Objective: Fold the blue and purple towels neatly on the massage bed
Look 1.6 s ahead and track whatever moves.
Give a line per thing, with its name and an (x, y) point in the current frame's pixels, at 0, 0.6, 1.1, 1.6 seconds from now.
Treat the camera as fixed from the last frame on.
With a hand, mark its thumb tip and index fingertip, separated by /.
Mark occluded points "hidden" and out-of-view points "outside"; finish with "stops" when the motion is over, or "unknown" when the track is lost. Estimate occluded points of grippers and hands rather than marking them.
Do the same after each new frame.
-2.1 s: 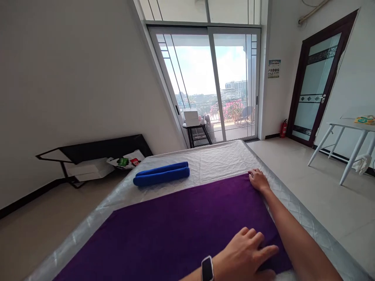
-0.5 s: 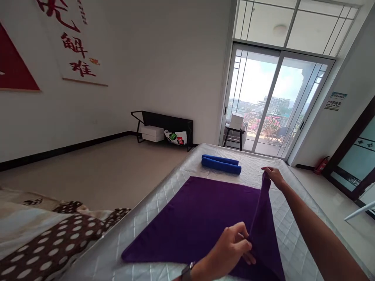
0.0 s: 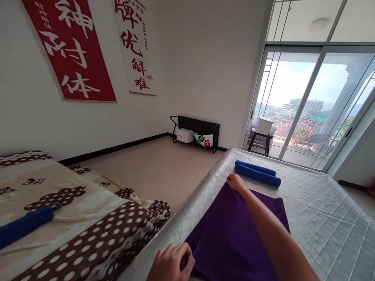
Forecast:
purple towel: (237, 230) (240, 232) (246, 233) (247, 232)
right hand: (228, 179)/(224, 179) (232, 187)/(229, 182) (267, 203)/(269, 194) outside

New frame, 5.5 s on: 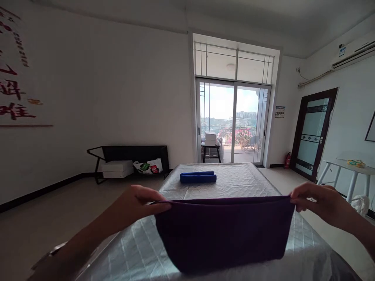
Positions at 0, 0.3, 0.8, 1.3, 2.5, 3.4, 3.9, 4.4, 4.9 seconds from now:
purple towel: (226, 233) (228, 218) (218, 175) (218, 207) (217, 213) stops
left hand: (170, 205)/(165, 208) (179, 182)/(179, 181) (194, 143)/(191, 144) (189, 231)/(193, 233) (205, 196)/(202, 190) (209, 194)/(204, 190) (206, 195)/(200, 191) (236, 196)/(234, 191) (202, 197)/(196, 193)
right hand: (290, 201)/(290, 201) (286, 183)/(289, 183) (249, 146)/(254, 148) (253, 219)/(250, 221) (232, 191)/(236, 186) stops

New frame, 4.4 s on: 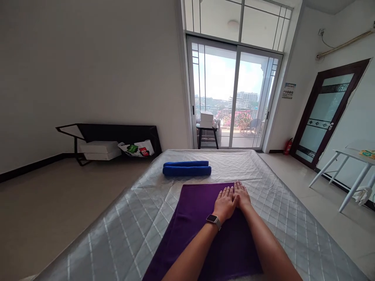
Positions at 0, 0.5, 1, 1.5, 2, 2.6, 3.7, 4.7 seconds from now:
left hand: (236, 196)/(233, 188) (193, 195)/(185, 188) (193, 194)/(186, 187) (230, 209)/(228, 198) (185, 221)/(179, 207) (198, 220)/(196, 205) (183, 250)/(179, 228) (212, 207)/(207, 196)
right hand: (232, 191)/(234, 182) (230, 188)/(235, 181) (231, 203)/(236, 193) (232, 203)/(237, 192) (233, 202)/(238, 192) (227, 222)/(231, 208) (240, 228)/(244, 211) (231, 206)/(236, 195)

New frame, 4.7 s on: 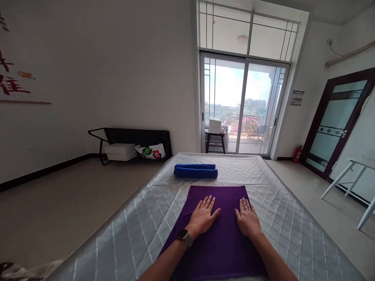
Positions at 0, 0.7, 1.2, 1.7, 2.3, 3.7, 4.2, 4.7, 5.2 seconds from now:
left hand: (218, 209)/(214, 198) (202, 206)/(195, 196) (199, 209)/(196, 198) (237, 196)/(233, 191) (195, 194)/(191, 187) (236, 214)/(237, 203) (198, 213)/(192, 201) (199, 212)/(193, 201) (195, 213)/(193, 201)
right hand: (236, 210)/(241, 199) (237, 196)/(241, 189) (235, 193)/(240, 187) (236, 195)/(239, 187) (235, 194)/(240, 187) (236, 204)/(241, 195) (236, 204)/(242, 195) (239, 221)/(244, 208) (239, 224)/(244, 211)

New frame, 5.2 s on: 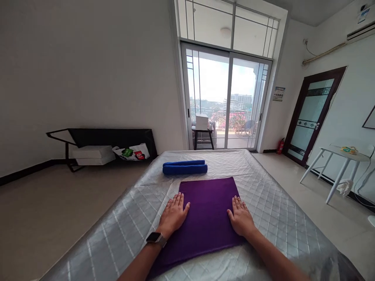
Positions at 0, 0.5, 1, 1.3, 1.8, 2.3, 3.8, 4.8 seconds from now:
left hand: (187, 205)/(184, 195) (217, 213)/(215, 202) (188, 233)/(183, 217) (188, 233)/(184, 216) (226, 225)/(221, 210) (210, 227)/(207, 213) (187, 216)/(182, 204) (224, 202)/(220, 193)

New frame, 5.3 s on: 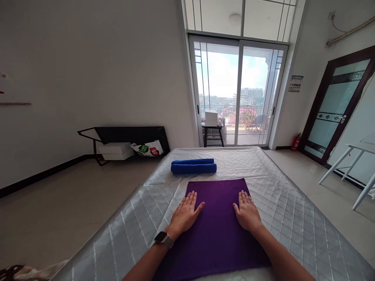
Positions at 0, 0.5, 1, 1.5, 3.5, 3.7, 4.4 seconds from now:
purple towel: (217, 223) (217, 223) (217, 223) (217, 223) (228, 220) (235, 225) hidden
left hand: (203, 204)/(196, 193) (203, 205)/(197, 194) (202, 206)/(196, 194) (193, 200)/(194, 193) (278, 260)/(273, 270) (241, 271)/(259, 257) (205, 167)/(204, 163)
right hand: (234, 203)/(239, 192) (232, 184)/(237, 178) (232, 185)/(237, 177) (231, 185)/(236, 178) (262, 176)/(261, 176) (288, 182)/(283, 181) (358, 170)/(353, 164)

